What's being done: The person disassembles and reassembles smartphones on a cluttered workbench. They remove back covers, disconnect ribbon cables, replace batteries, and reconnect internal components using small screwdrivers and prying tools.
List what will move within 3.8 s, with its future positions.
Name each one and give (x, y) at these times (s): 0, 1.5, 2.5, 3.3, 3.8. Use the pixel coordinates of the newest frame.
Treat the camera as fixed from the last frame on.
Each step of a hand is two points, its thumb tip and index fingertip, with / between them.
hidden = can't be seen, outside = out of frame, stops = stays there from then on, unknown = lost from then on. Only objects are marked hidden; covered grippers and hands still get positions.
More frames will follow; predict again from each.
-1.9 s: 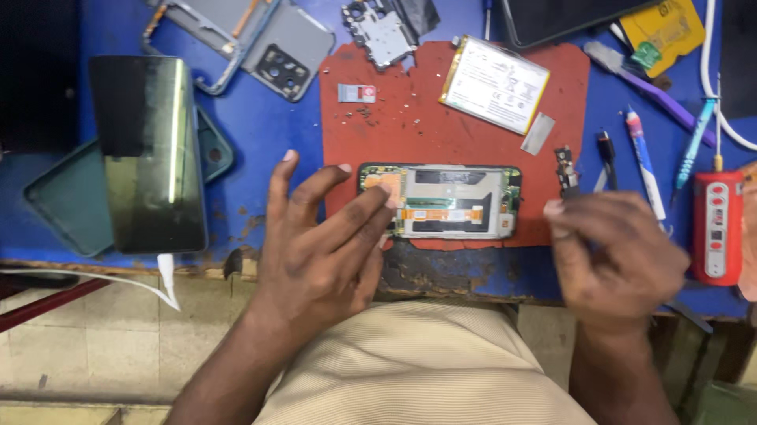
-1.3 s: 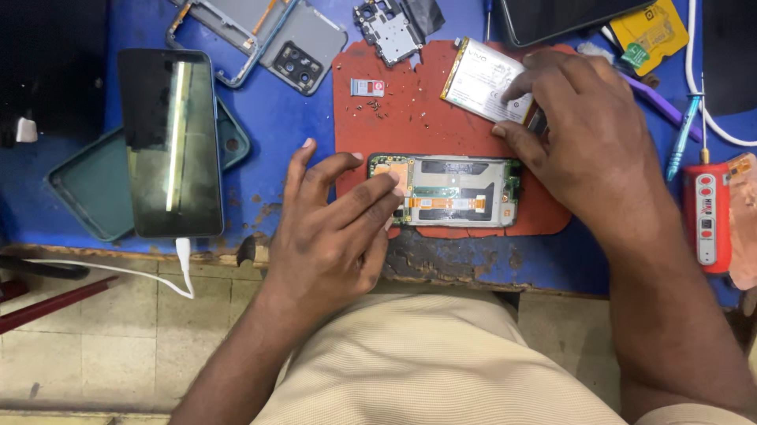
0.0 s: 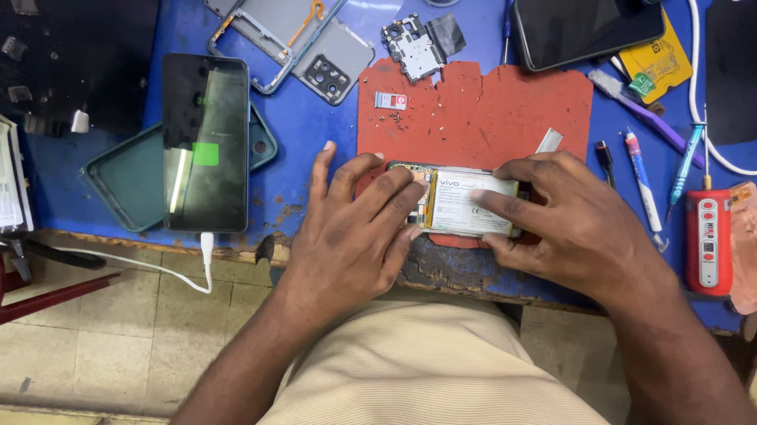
white Vivo battery: (473, 203) (458, 208) (454, 210) (472, 188) hidden
opened phone with exposed internals: (455, 199) (448, 201) (446, 204) (456, 193) (439, 191)
left hand: (414, 231)/(419, 185) (420, 236)/(418, 175) (419, 243)/(415, 168) (433, 229)/(414, 149) (451, 203)/(402, 136)
right hand: (494, 240)/(481, 198) (466, 203)/(443, 178) (460, 199)/(443, 182) (494, 217)/(489, 194) (468, 226)/(479, 202)

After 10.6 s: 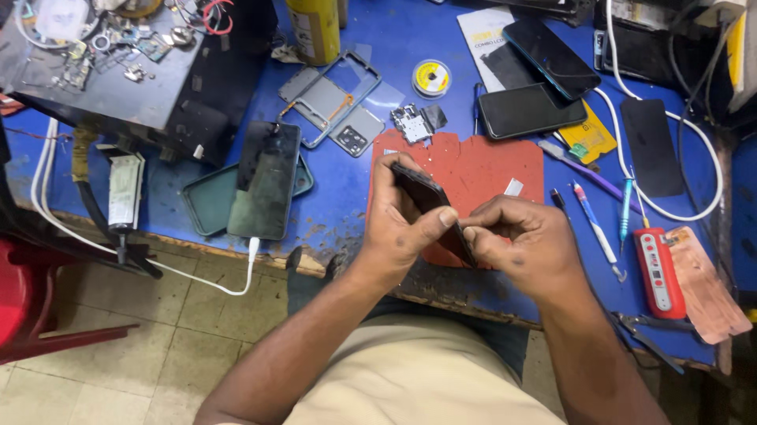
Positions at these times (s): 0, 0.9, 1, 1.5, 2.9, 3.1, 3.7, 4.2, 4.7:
opened phone with exposed internals: (433, 210) (451, 197) (454, 198) (457, 195) (428, 63) (420, 66) (420, 60) stops
blue-edged smartphone: (550, 58) (550, 58) (550, 58) (550, 58) (550, 58) (550, 58) (549, 44) (520, 162) (437, 231)
left hand: (451, 212)/(416, 169) (425, 182)/(425, 174) (425, 179)/(425, 170) (399, 202)/(397, 182) (375, 232)/(370, 216) (367, 236)/(364, 222) (367, 230)/(370, 217) (397, 236)/(381, 181) (413, 228)/(430, 217)
right hand: (470, 235)/(468, 229) (471, 226)/(465, 215) (472, 228)/(468, 216) (475, 219)/(482, 201) (446, 93)/(435, 78) (465, 84)/(454, 83) (539, 75)/(572, 31) (536, 193)/(536, 111) (494, 235)/(508, 185)

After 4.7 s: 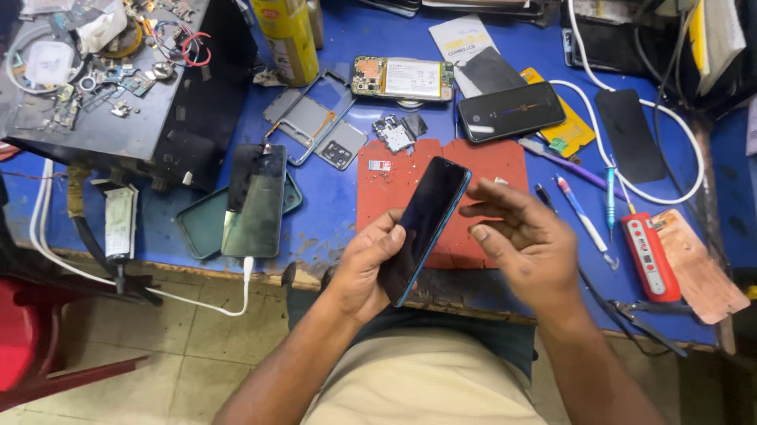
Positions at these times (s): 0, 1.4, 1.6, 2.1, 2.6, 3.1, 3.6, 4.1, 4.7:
blue-edged smartphone: (423, 230) (438, 209) (438, 208) (431, 206) (371, 279) (272, 234) (124, 213) (43, 247) (88, 247)
SIM ejector pin: hidden hidden hidden hidden hidden hidden hidden (4, 224) (16, 206)
left hand: (400, 228)/(416, 217) (390, 212)/(408, 199) (390, 211)/(409, 198) (384, 207)/(401, 194) (357, 264)/(366, 238) outside outside outside (9, 218)/outside
right hand: (477, 230)/(485, 181) (433, 267)/(422, 253) (432, 265)/(421, 252) (424, 268)/(409, 256) (421, 285)/(402, 233) (307, 207)/(296, 186) (178, 175)/(171, 159) (109, 196)/(99, 184) (144, 194)/(144, 196)

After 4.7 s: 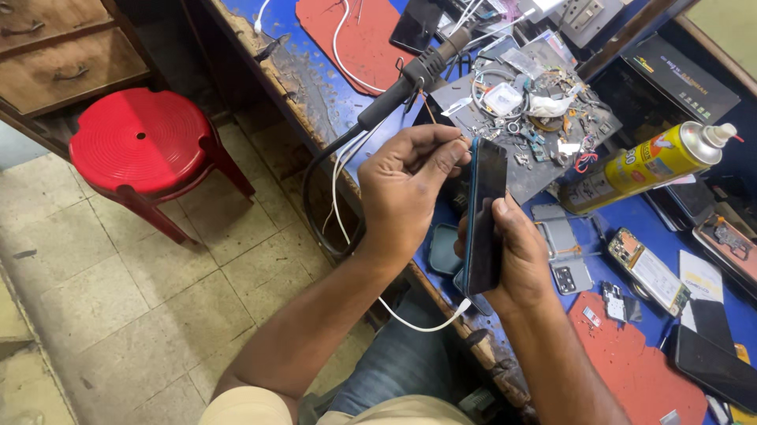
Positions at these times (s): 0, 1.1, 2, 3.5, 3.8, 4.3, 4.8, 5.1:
blue-edged smartphone: (485, 216) (487, 216) (491, 215) outside outside outside (628, 414) (626, 412)
small SIM card tray: hidden hidden hidden (562, 346) (551, 324) (535, 289) stops
SIM ejector pin: (468, 145) (470, 153) (458, 161) hidden hidden hidden hidden hidden
left hand: (459, 147)/(456, 132) (460, 156)/(458, 145) (464, 166)/(463, 136) (578, 343)/(581, 345) (557, 299)/(551, 290) outside/(677, 375) (647, 401)/(639, 349) (642, 400)/(632, 349)
right hand: (504, 201)/(478, 188) (507, 200)/(475, 198) (501, 207)/(500, 176) outside outside outside outside outside

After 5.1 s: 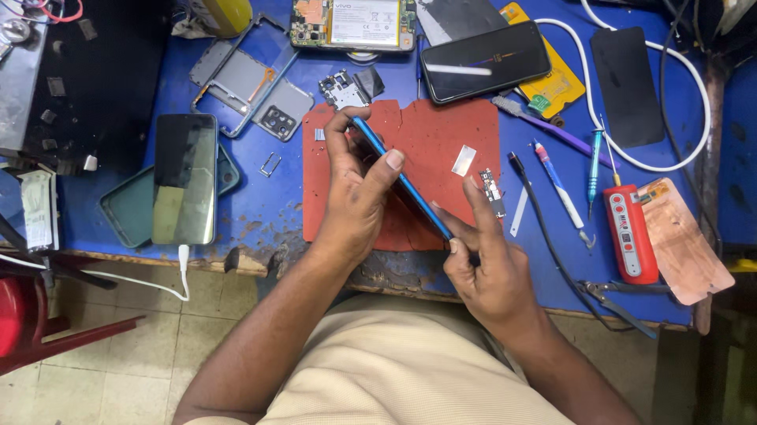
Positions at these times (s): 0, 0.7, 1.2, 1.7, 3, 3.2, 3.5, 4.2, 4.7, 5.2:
blue-edged smartphone: (402, 179) (402, 183) (406, 176) (438, 158) (428, 96) (426, 86) (405, 106) (415, 104) (413, 118) (406, 129)
left hand: (396, 157)/(364, 112) (415, 192)/(380, 135) (441, 216)/(400, 137) (459, 200)/(433, 121) (435, 163)/(417, 97) (413, 117)/(350, 47) (394, 91)/(349, 54) (396, 124)/(325, 68) (396, 126)/(329, 68) (396, 132)/(333, 70)
right hand: (455, 242)/(477, 181) (443, 222)/(467, 161) (426, 181)/(451, 109) (473, 170)/(476, 142) (493, 78)/(483, 33) (491, 79)/(481, 36) (489, 84)/(480, 46) (475, 104)/(469, 77) (475, 117)/(482, 91) (468, 142)/(473, 113)

